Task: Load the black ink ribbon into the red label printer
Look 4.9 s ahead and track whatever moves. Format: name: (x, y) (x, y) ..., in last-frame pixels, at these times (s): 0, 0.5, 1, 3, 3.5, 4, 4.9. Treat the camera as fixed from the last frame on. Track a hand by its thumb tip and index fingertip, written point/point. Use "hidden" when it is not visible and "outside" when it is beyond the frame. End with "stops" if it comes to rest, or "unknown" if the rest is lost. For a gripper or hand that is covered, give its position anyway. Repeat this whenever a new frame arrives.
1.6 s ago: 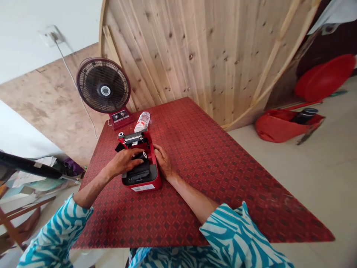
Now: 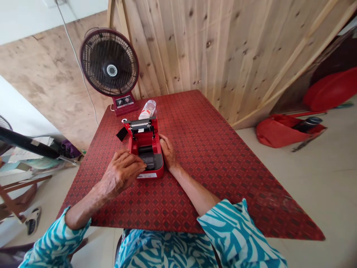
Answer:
left hand: (142, 168)/(146, 168) (143, 176)/(147, 170) (142, 178)/(146, 171) (140, 166)/(140, 157) (124, 154)/(126, 144) (129, 162)/(133, 144) (130, 161)/(132, 145)
right hand: (162, 140)/(156, 135) (165, 138)/(161, 133) (165, 131)/(159, 136) unknown

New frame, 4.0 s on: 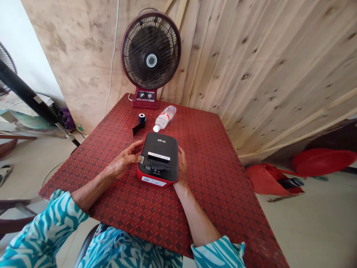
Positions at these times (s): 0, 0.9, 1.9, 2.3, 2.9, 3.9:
red label printer: (159, 159) (159, 160) (155, 157) (154, 154) (154, 155) (157, 158)
black ink ribbon roll: hidden hidden (156, 154) (156, 154) (161, 154) (128, 116)
left hand: (141, 159)/(147, 141) (140, 159)/(146, 142) (140, 158)/(147, 141) (148, 152)/(153, 142) (160, 155)/(166, 155) (130, 117)/(129, 112)

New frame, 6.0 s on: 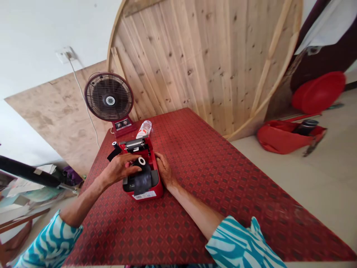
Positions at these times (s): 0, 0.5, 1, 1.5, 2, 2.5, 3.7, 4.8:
black ink ribbon roll: (138, 164) (142, 164) (144, 168) (145, 170) (137, 171) (135, 175) (130, 179) (130, 179)
left hand: (139, 167)/(142, 159) (146, 169)/(147, 168) (140, 175)/(143, 174) (140, 190)/(144, 186) (138, 193)/(144, 188) (138, 194)/(143, 188) (128, 170)/(127, 159) (131, 181)/(130, 162)
right hand: (158, 159)/(152, 153) (158, 158)/(151, 152) (157, 158)/(151, 153) (157, 158)/(151, 152) (154, 148)/(150, 143) (158, 152)/(156, 158) (155, 160)/(154, 152) unknown

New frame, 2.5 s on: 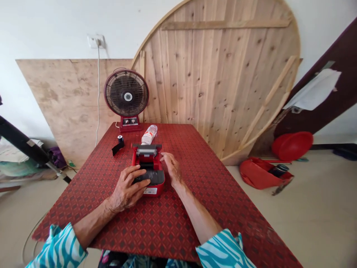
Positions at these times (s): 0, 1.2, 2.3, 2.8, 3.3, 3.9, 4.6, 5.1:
black ink ribbon roll: (147, 168) (142, 171) (142, 171) (142, 171) (142, 171) (146, 168) (151, 165) (107, 161)
left hand: (142, 187)/(150, 182) (135, 163)/(133, 153) (136, 174)/(136, 157) (135, 175)/(137, 157) (141, 165)/(146, 161) (150, 167)/(152, 169) (151, 168)/(156, 163) (109, 161)/(109, 155)
right hand: (166, 154)/(161, 159) (162, 161)/(161, 154) unknown

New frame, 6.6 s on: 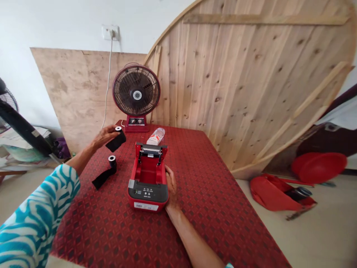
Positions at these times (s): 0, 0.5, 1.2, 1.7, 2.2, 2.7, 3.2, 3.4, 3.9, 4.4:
black ink ribbon roll: (118, 136) (147, 172) (147, 170) (150, 177) (151, 176) (150, 179) (148, 182) (147, 184) (151, 192) (151, 192)
left hand: (120, 134)/(120, 131) (148, 176)/(152, 170) (147, 173)/(150, 168) (148, 182)/(151, 174) (147, 187)/(150, 186) (142, 201)/(150, 200) (141, 207)/(149, 204) (140, 208)/(149, 203) (135, 198)/(141, 187) (136, 174)/(137, 160)
right hand: (167, 172)/(163, 166) (166, 172)/(162, 164) (166, 171)/(162, 163) (165, 171)/(162, 163) (166, 172)/(162, 164) (166, 172)/(162, 164) (173, 157)/(170, 151) (172, 150)/(163, 149) (163, 170)/(163, 164) (165, 170)/(164, 164)

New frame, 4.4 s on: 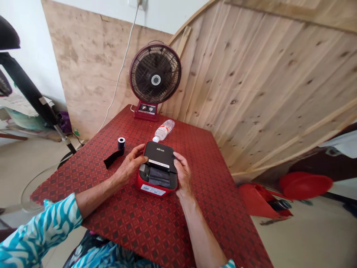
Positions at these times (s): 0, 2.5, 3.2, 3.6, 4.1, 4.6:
red label printer: (158, 169) (157, 166) (153, 164) stops
black ink ribbon roll: (159, 177) (159, 177) (162, 155) (161, 152) (158, 153) (164, 155)
left hand: (148, 158)/(148, 145) (141, 164)/(147, 151) (156, 151)/(160, 148) (159, 160)/(162, 163) (156, 159)/(159, 158) (162, 155)/(165, 149)

